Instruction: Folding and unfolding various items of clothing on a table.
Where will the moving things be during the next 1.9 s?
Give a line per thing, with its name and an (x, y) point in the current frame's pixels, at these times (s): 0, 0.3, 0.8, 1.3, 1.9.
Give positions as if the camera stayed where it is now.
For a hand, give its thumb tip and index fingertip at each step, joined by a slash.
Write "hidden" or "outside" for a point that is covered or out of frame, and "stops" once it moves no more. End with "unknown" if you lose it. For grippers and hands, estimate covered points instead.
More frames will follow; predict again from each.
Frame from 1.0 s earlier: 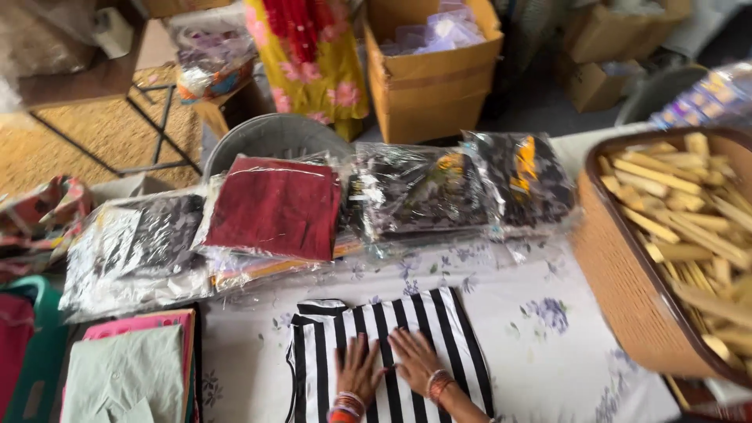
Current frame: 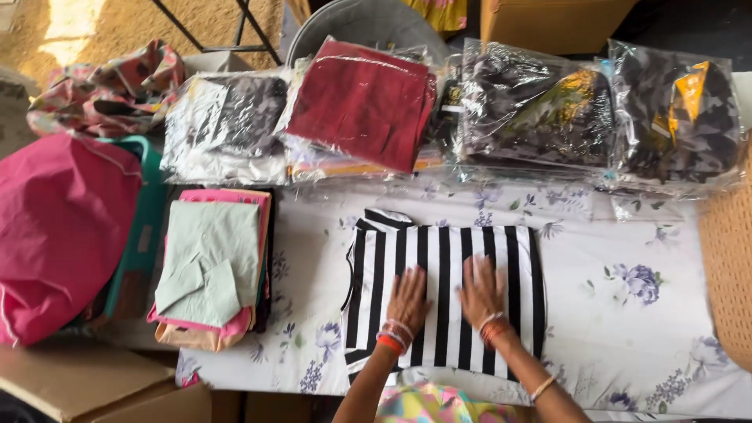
left hand: (428, 299)/(417, 269) (365, 330)/(348, 303) (379, 340)/(362, 312) (409, 308)/(394, 278) (375, 320)/(361, 295)
right hand: (459, 286)/(470, 259) (481, 351)/(491, 320) (480, 372)/(485, 338) (443, 307)/(466, 272) (502, 324)/(516, 297)

